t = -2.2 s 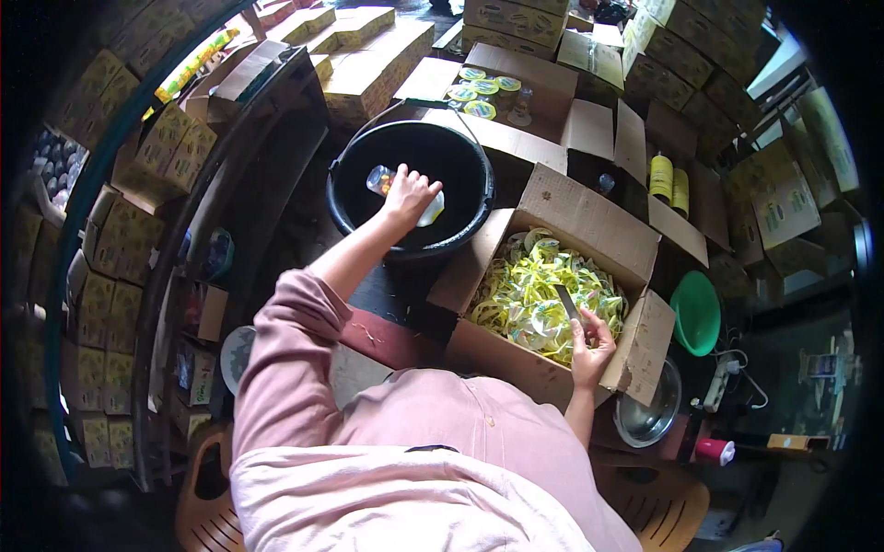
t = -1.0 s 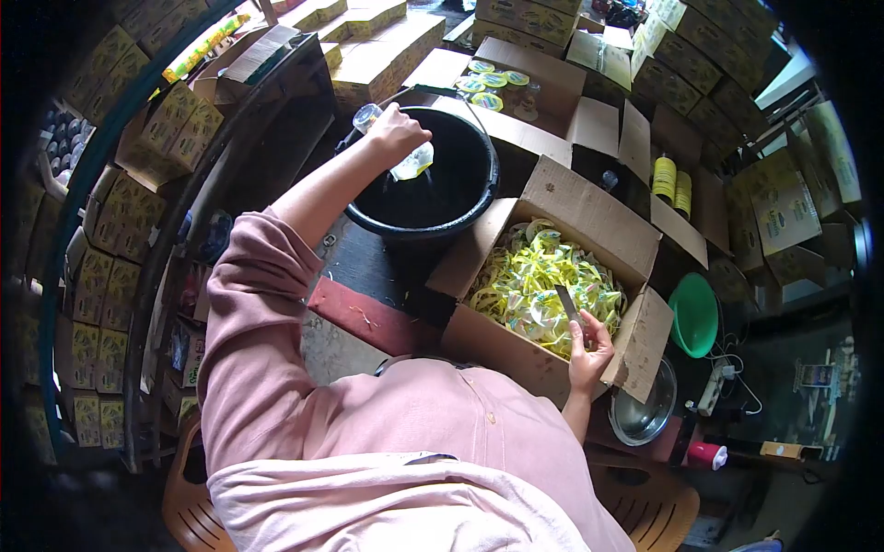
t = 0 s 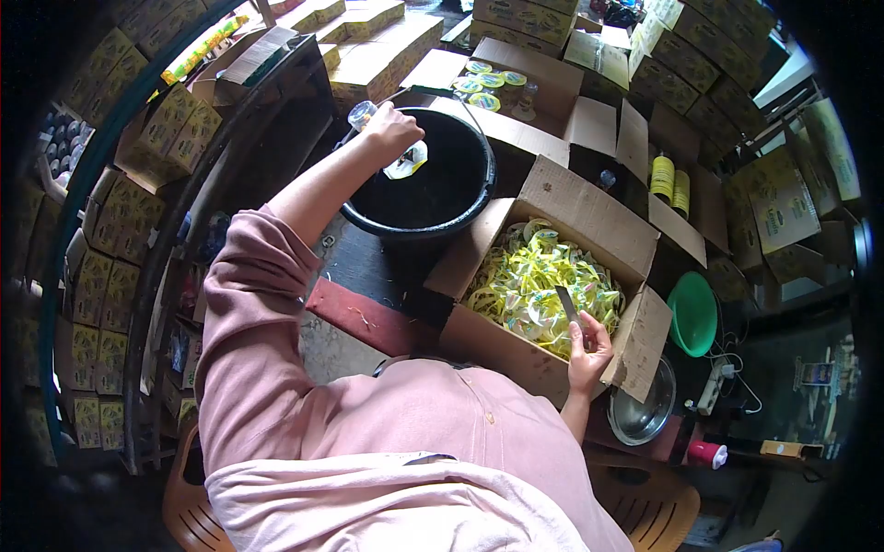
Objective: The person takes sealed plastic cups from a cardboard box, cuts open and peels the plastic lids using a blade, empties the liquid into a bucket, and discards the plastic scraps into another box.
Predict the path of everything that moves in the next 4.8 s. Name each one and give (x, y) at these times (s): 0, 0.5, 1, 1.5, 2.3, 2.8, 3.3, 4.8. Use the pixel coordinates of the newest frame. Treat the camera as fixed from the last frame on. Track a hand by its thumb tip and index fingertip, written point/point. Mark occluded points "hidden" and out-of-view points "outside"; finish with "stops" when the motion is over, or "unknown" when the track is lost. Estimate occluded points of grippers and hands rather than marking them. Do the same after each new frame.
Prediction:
clear plastic cup with yellow rim: (387, 141) (385, 141) (401, 152) (391, 212) (400, 209) (404, 212) (403, 199) (551, 276)
metal blade: (568, 305) (569, 305) (572, 308) (574, 314) (632, 373) (621, 377) (610, 359) (585, 273)
printed plastic lid film: (406, 161) (405, 162) (418, 160) (399, 213) (412, 209) (418, 213) (421, 199) (565, 269)
left hand: (384, 157)/(408, 141) (384, 158)/(411, 135) (394, 170)/(401, 140) (374, 219)/(388, 192) (397, 222)/(386, 202) (402, 230)/(388, 208) (406, 215)/(399, 193) (552, 316)/(564, 252)
right hand: (573, 325)/(580, 315) (574, 325)/(582, 315) (577, 326)/(585, 316) (579, 334)/(588, 324) (624, 394)/(621, 390) (614, 395)/(612, 384) (601, 372)/(603, 369) (609, 299)/(612, 284)

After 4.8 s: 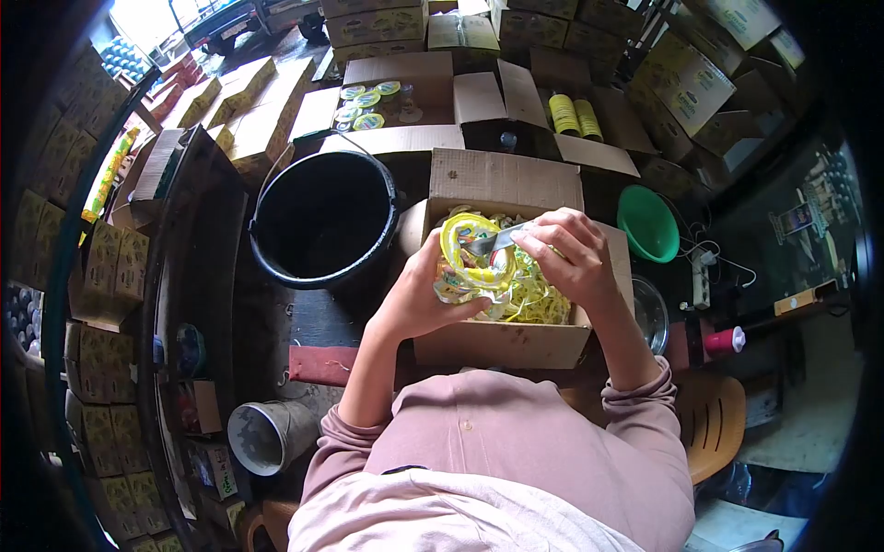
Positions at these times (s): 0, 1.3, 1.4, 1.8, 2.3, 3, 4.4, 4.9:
clear plastic cup with yellow rim: (464, 259) (492, 284) (491, 274) (495, 247) (502, 267) (494, 249) (495, 278) (489, 281)
metal blade: (495, 241) (514, 244) (520, 238) (519, 227) (526, 228) (519, 225) (502, 251) (504, 252)
printed plastic lid film: (474, 247) (508, 256) (506, 246) (501, 233) (511, 248) (505, 233) (514, 253) (509, 260)
left hand: (482, 295)/(466, 232) (490, 317)/(523, 283) (500, 298)/(504, 248) (508, 273)/(485, 226) (517, 302)/(517, 255) (491, 280)/(490, 228) (486, 306)/(518, 296) (465, 304)/(510, 304)
right hand: (531, 254)/(525, 240) (529, 244)/(527, 218) (533, 235)/(532, 208) (539, 231)/(531, 198) (538, 234)/(531, 199) (538, 225)/(528, 192) (522, 252)/(515, 236) (513, 251)/(507, 237)

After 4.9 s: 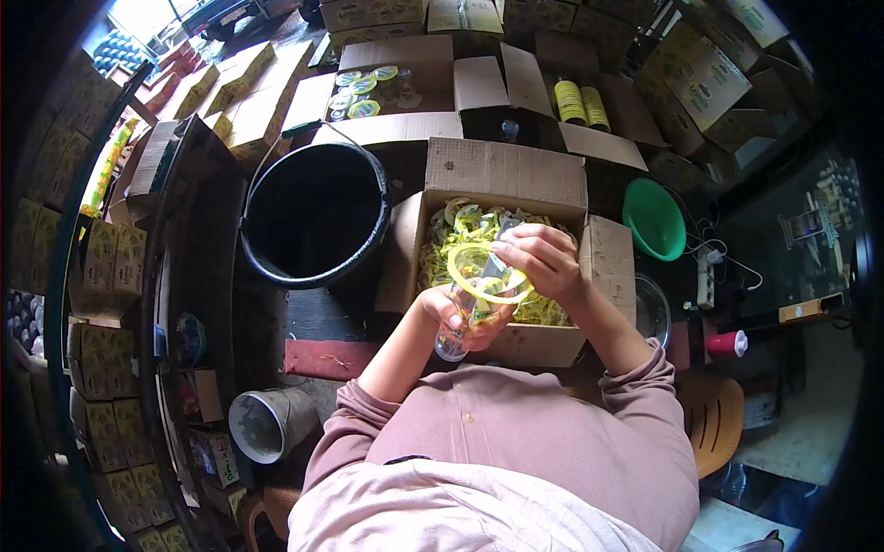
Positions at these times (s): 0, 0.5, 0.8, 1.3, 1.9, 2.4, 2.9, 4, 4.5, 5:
clear plastic cup with yellow rim: (477, 295) (470, 264) (474, 259) (486, 267) (489, 273) (471, 251) (461, 248) (462, 253) (466, 251) (468, 248)
metal blade: (496, 262) (502, 247) (504, 236) (500, 249) (524, 231) (556, 201) (552, 245) (523, 242) (519, 237) (520, 235)
printed plastic lid film: (500, 272) (527, 235) (513, 238) (516, 256) (541, 256) (583, 250) hidden hidden hidden hidden
left hand: (450, 321)/(499, 320) (453, 287)/(487, 252) (467, 298)/(481, 240) (492, 308)/(498, 243) (487, 319)/(512, 262) (477, 296)/(479, 231) (464, 292)/(461, 216) (487, 292)/(440, 223) (491, 288)/(448, 226) (491, 284)/(448, 220)
right hand: (505, 260)/(499, 247) (529, 238)/(515, 225) (528, 232)/(508, 208) (519, 255)/(512, 236) (547, 228)/(542, 224) (583, 211)/(571, 191) (568, 266)/(566, 248) (515, 262)/(524, 259) stops

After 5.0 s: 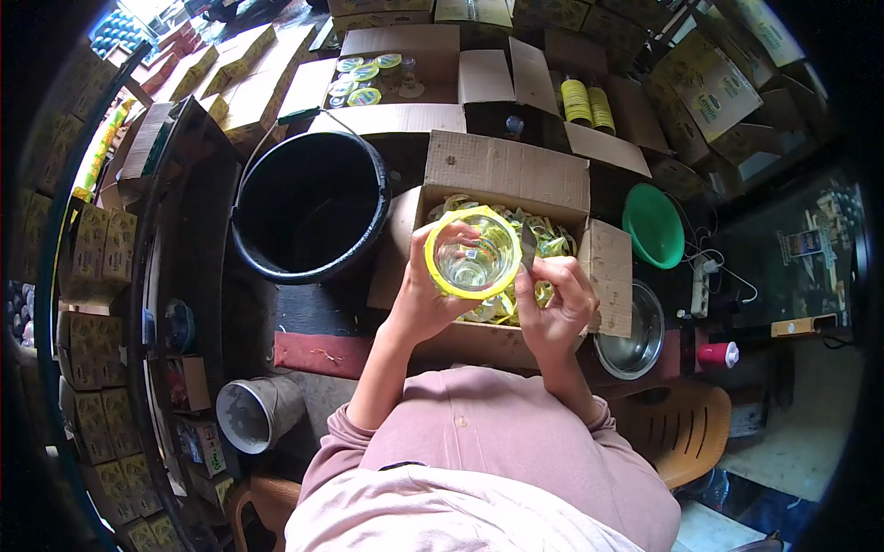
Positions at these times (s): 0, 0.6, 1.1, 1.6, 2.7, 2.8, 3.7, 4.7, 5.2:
clear plastic cup with yellow rim: (472, 255) (483, 265) (479, 269) (487, 279) (484, 282) (491, 289) (475, 266) (486, 270) (492, 276)
metal blade: (528, 246) (532, 244) (530, 252) (535, 257) (531, 261) (531, 256) (539, 259) (539, 267) (544, 254)
left hand: (493, 292)/(453, 225) (491, 303)/(468, 233) (492, 308)/(475, 236) (490, 319)/(493, 246) (501, 322)/(486, 252) (498, 323)/(491, 255) (487, 304)/(475, 226) (506, 309)/(482, 235) (502, 316)/(490, 247)
right hand: (520, 269)/(529, 265) (532, 269)/(537, 257) (528, 277)/(535, 269) (537, 282)/(541, 275) (535, 286)/(539, 279) (533, 283)/(540, 279) (531, 283)/(541, 280) (529, 290)/(538, 286) (536, 282)/(545, 275)

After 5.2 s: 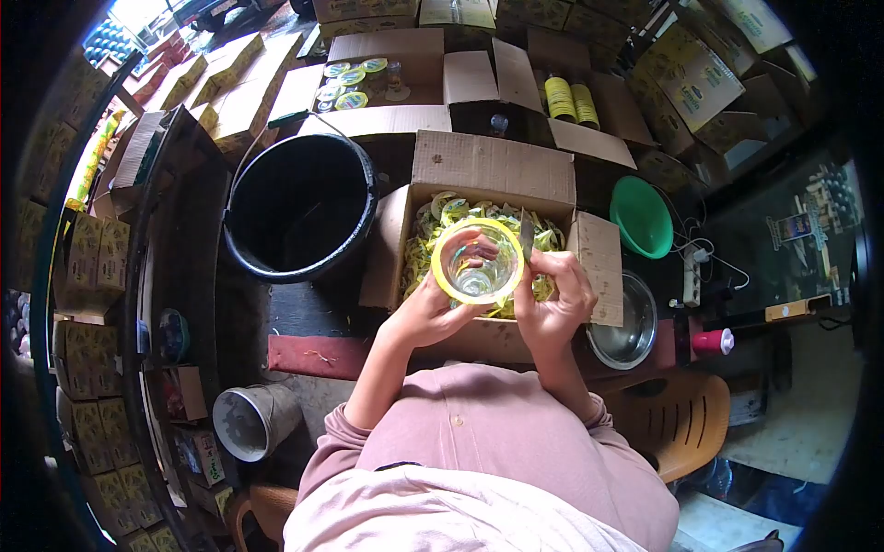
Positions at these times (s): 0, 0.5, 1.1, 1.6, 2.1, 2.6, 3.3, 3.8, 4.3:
clear plastic cup with yellow rim: (478, 262) (476, 260) (475, 262) (476, 266) (480, 264) (488, 278) (480, 272) stops
metal blade: (528, 236) (527, 246) (530, 247) (529, 247) (530, 250) (538, 259) (528, 262) stops
left hand: (490, 302)/(475, 233) (492, 301)/(475, 231) (494, 309)/(479, 231) (493, 306)/(481, 235) (493, 308)/(489, 234) (481, 316)/(497, 251) (487, 320)/(488, 236) (481, 308)/(492, 246) (492, 312)/(492, 232)
right hand: (522, 264)/(530, 256) (521, 271)/(528, 266) (526, 271)/(534, 266) (523, 272)/(531, 270) (527, 274)/(536, 272) (535, 283)/(541, 279) (523, 287)/(529, 287) stops

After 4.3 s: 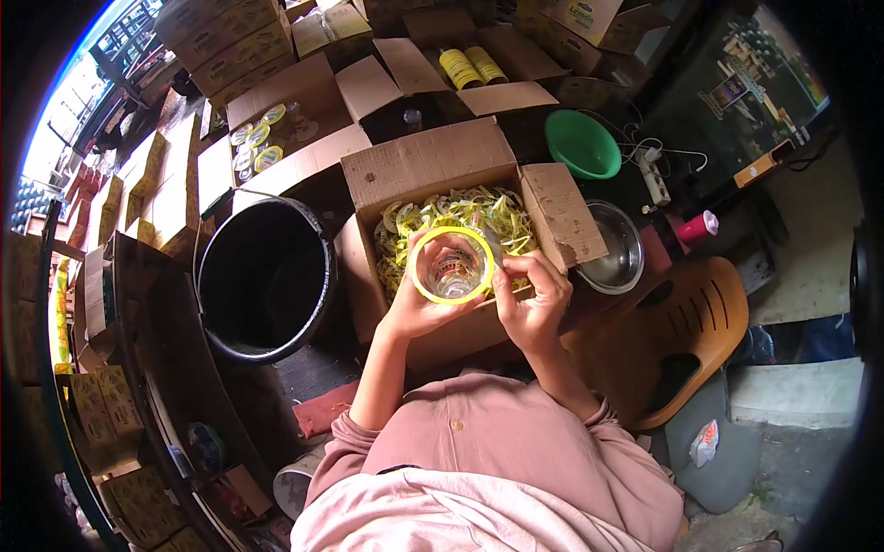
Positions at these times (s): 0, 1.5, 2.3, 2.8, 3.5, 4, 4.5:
left hand: (482, 302)/(449, 229) (467, 301)/(449, 240) (471, 292)/(441, 232) (485, 297)/(443, 231) (477, 284)/(441, 224) (470, 292)/(442, 231) (480, 304)/(463, 239)

